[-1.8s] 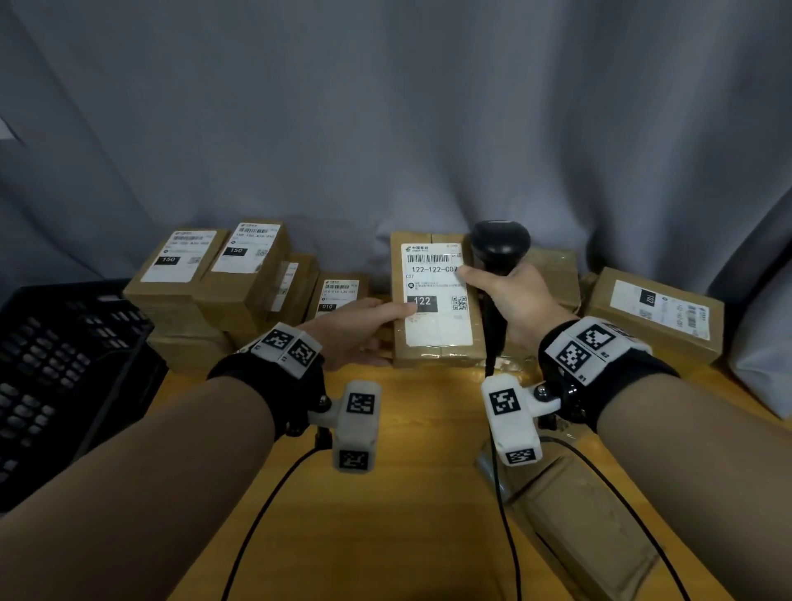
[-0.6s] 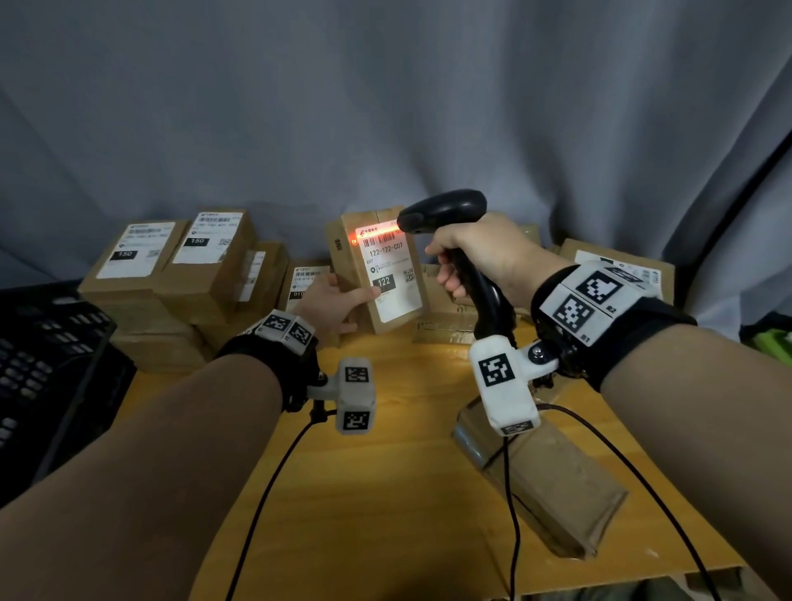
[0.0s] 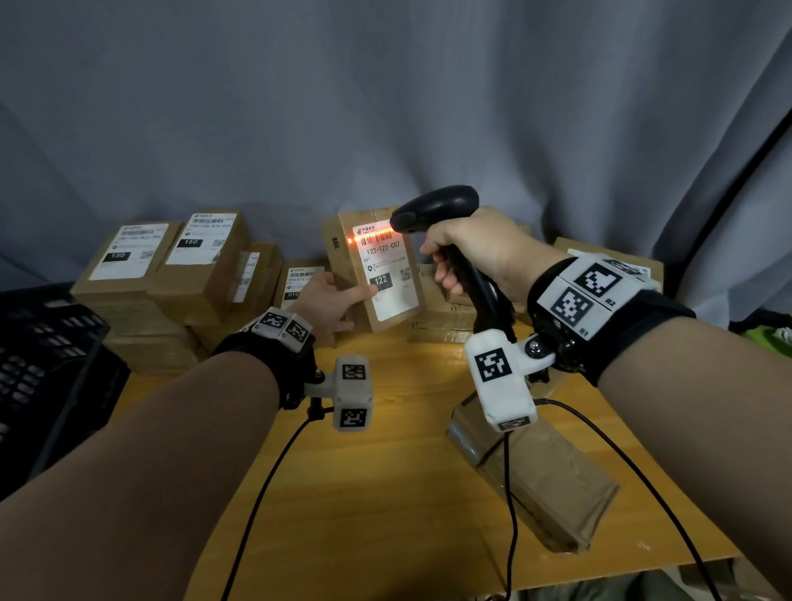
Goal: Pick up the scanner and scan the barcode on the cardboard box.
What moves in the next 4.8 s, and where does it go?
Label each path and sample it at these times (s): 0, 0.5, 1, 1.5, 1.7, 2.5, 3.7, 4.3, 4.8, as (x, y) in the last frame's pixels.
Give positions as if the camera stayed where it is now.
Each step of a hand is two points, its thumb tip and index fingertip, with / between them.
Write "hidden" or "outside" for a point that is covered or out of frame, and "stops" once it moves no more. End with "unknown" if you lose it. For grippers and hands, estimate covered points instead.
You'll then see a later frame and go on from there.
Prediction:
black handheld barcode scanner: (455, 242) (449, 243) (411, 311) (342, 304) (337, 299) (419, 280) (557, 271) (507, 259) (512, 227)
small cardboard box labelled 122: (372, 270) (369, 269) (339, 308) (294, 297) (291, 288) (293, 266) stops
cardboard box with green HENGPAI print, labelled 010: (491, 259) (491, 259) (491, 259) (491, 259) (491, 259) (491, 259) (491, 266) (423, 235) (410, 225)
left hand: (375, 288)/(359, 282) (373, 287)/(353, 281) (314, 306)/(321, 319) (281, 300)/(283, 304) (288, 303)/(295, 309) (317, 297)/(323, 302) (468, 252)/(444, 272) (393, 256)/(377, 260) (388, 280)/(359, 204)
right hand: (424, 248)/(426, 260) (420, 249)/(426, 260) (372, 309)/(383, 311) (310, 299)/(316, 302) (306, 292)/(312, 293) (390, 272)/(395, 278) (533, 258)/(540, 259) (473, 265)/(482, 249) (480, 189)/(486, 214)

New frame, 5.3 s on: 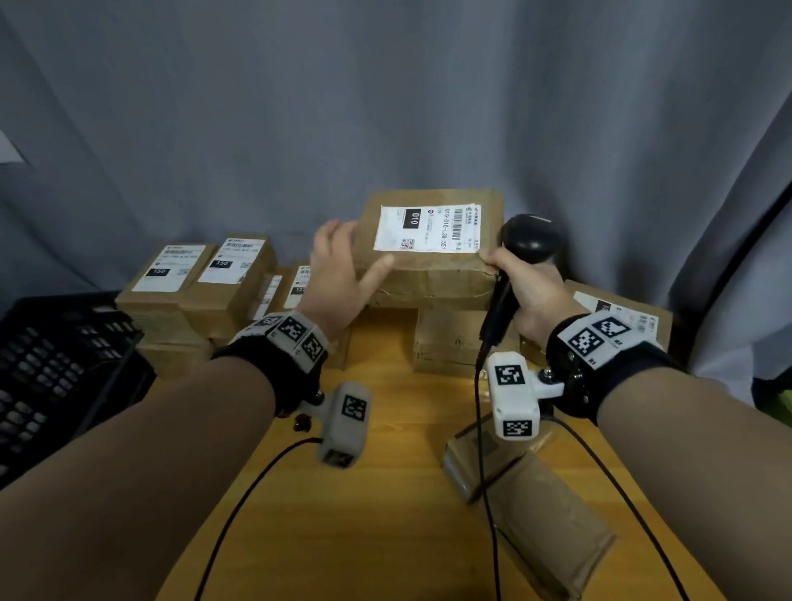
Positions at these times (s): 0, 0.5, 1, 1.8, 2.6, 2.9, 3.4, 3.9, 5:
black handheld barcode scanner: (517, 266) (488, 280) (512, 272) (500, 264) (496, 266) (500, 267) (509, 264) (419, 296) (336, 288)
cardboard box with green HENGPAI print, labelled 010: (429, 248) (413, 320) (398, 301) (420, 280) (415, 283) (417, 286) (414, 281) (347, 285) (295, 277)
left hand: (393, 255)/(356, 220) (396, 309)/(363, 264) (379, 306)/(367, 298) (415, 291)/(379, 289) (409, 296)/(386, 293) (412, 297)/(380, 291) (405, 290)/(375, 290) (306, 269)/(299, 287) (258, 274)/(256, 266)
right hand: (477, 255)/(481, 251) (463, 319)/(462, 288) (475, 265)/(487, 259) (465, 261)/(467, 270) (465, 272)/(471, 278) (469, 272)/(477, 277) (475, 264)/(477, 267) (384, 281)/(389, 287) (308, 278)/(319, 277)

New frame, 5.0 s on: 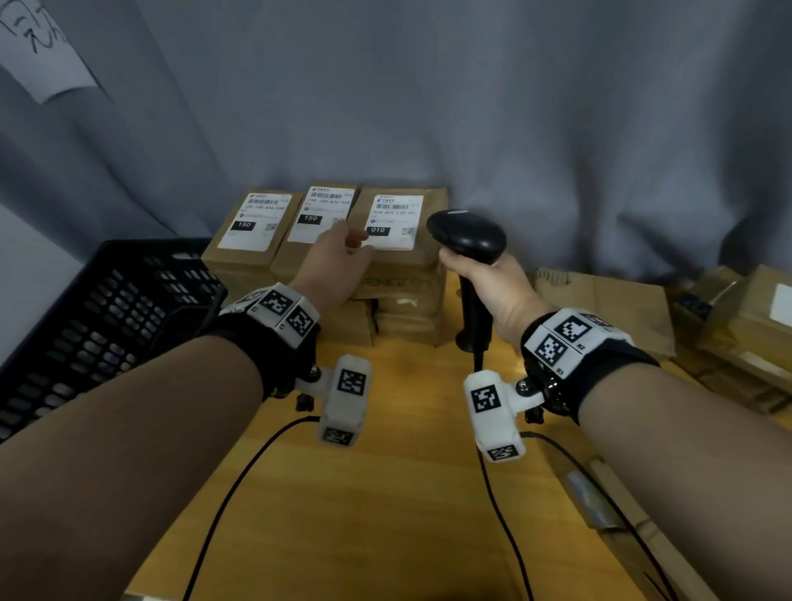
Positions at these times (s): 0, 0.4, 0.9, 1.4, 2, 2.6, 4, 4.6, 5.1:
black handheld barcode scanner: (471, 266) (607, 356) outside (791, 502) outside (718, 368) (744, 297) stops
long cardboard box labelled 010: (589, 489) (589, 489) (646, 451) (639, 443) (600, 354) (541, 288) (532, 261) stops
left hand: (370, 241)/(363, 228) (486, 305)/(479, 291) (670, 493)/(602, 429) (650, 518)/(604, 441) (630, 450)/(565, 416) (562, 412)/(554, 379) (550, 305)/(505, 295) (554, 306)/(509, 294) (547, 301)/(513, 294)
right hand: (437, 251)/(447, 249) (568, 344)/(567, 352) outside (745, 484)/(743, 472) outside (659, 352)/(671, 345) (698, 299)/(678, 301) (701, 298)/(699, 302) (698, 302)/(695, 308)

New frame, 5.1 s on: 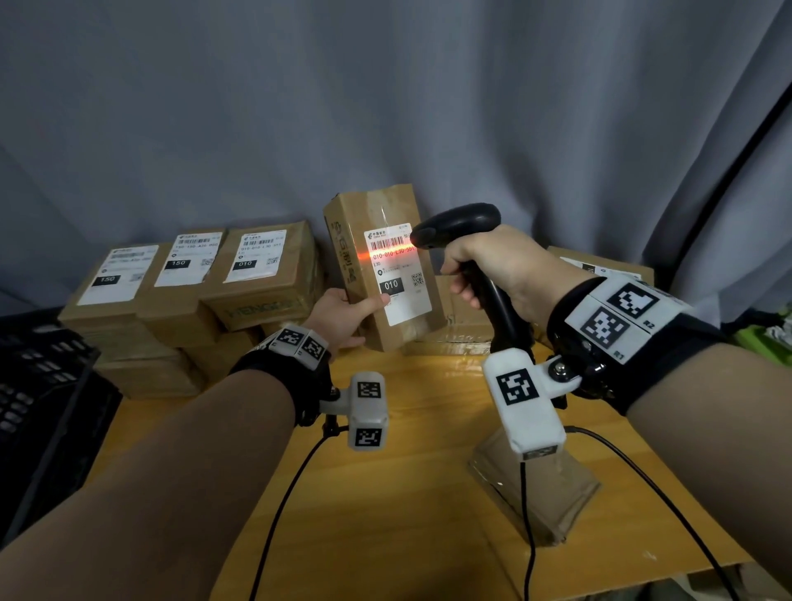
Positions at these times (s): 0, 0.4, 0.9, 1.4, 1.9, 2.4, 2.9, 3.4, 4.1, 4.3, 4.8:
black handheld barcode scanner: (471, 260) (470, 258) (472, 262) (473, 260) (489, 256) (473, 248) (299, 330) (235, 412) (370, 377) (476, 386) (608, 447)
long cardboard box labelled 010: (385, 266) (385, 271) (392, 271) (407, 266) (393, 276) (380, 245) (188, 410) (141, 466) (133, 449) stops
left hand: (387, 296)/(368, 298) (387, 300)/(370, 301) (395, 300)/(382, 301) (409, 297)/(390, 298) (396, 302)/(375, 304) (364, 277)/(357, 271) (152, 421)/(163, 398) (104, 471)/(94, 484) (252, 378)/(247, 374) (370, 376)/(359, 371) (519, 452)/(480, 451)
right hand: (447, 269)/(445, 273) (446, 268)/(442, 271) (447, 271)/(445, 275) (450, 266)/(447, 271) (462, 263)/(467, 271) (438, 242)/(442, 238) (270, 338)/(273, 337) (204, 424)/(213, 425) (341, 382)/(348, 386) (447, 390)/(449, 395) (576, 447)/(582, 445)

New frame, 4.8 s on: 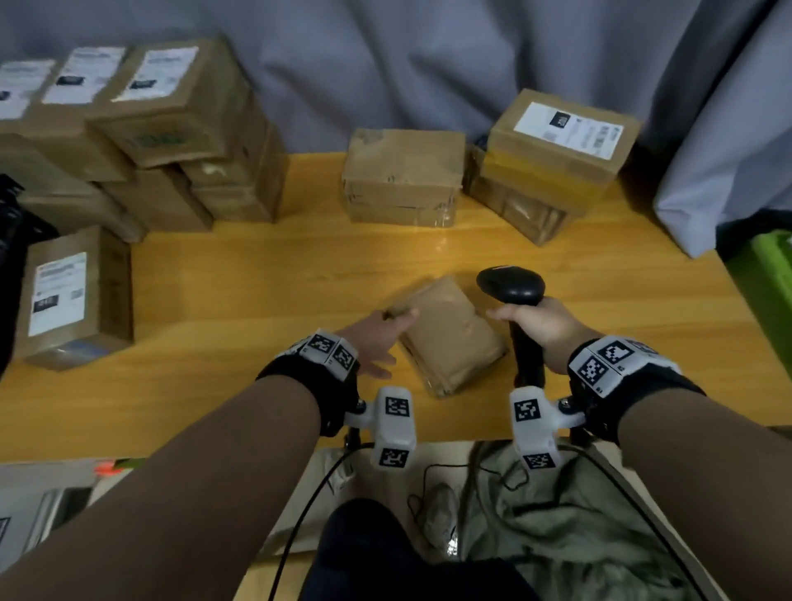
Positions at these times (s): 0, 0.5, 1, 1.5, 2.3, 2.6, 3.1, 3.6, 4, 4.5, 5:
black handheld barcode scanner: (520, 315) (435, 237) (341, 166) (308, 116) (274, 37) (278, 17) (323, 15) (363, 142) (251, 227) (145, 246) (233, 218)
small cardboard box with a full-face shipping label: (445, 335) (357, 241) (250, 148) (231, 114) (220, 110) (236, 108) (257, 106) (281, 175) (158, 268) (119, 266) (128, 258)
left hand: (424, 310)/(397, 313) (393, 230)/(308, 226) (252, 164)/(216, 147) (226, 151)/(195, 98) (239, 149)/(213, 126) (251, 131)/(233, 128) (271, 128)/(249, 125) (256, 174)/(276, 193) (125, 257)/(148, 279) (90, 248)/(97, 263) (126, 216)/(132, 218)
right hand: (485, 311)/(497, 313) (403, 226)/(407, 225) (296, 157)/(308, 156) (263, 113)/(274, 108) (227, 35)/(248, 62) (233, 17)/(251, 47) (279, 11)/(295, 40) (319, 137)/(326, 139) (204, 219)/(222, 217) (96, 236)/(125, 236) (204, 220)/(215, 230)

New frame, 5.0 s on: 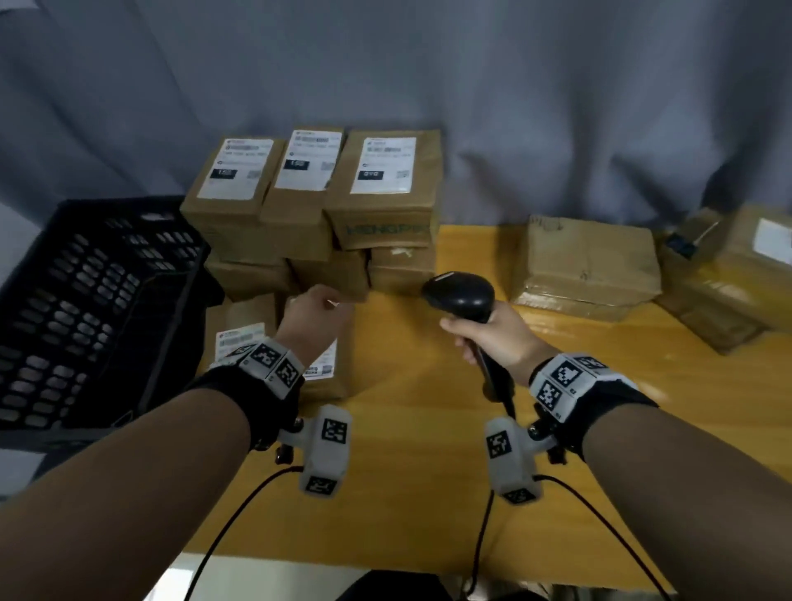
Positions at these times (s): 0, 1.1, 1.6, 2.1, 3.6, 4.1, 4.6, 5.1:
black handheld barcode scanner: (473, 322) (655, 273) (669, 277) (697, 277) (678, 310) (707, 281) (688, 280) (677, 291)
wide taped cardboard box labelled 150: (587, 266) (597, 280) (564, 278) (570, 281) (608, 339) (634, 330) stops
left hand: (348, 302)/(341, 299) (576, 271)/(541, 284) (490, 241)/(478, 280) (484, 215)/(483, 248) (512, 317)/(491, 323) (517, 307)/(495, 290) (514, 294)/(492, 285) (534, 312)/(530, 318)
right hand: (442, 321)/(449, 331) (636, 272)/(655, 260) (644, 257)/(644, 261) (673, 240)/(658, 253) (631, 311)/(652, 321) (658, 279)/(681, 292) (656, 284)/(660, 290) (642, 293)/(648, 298)

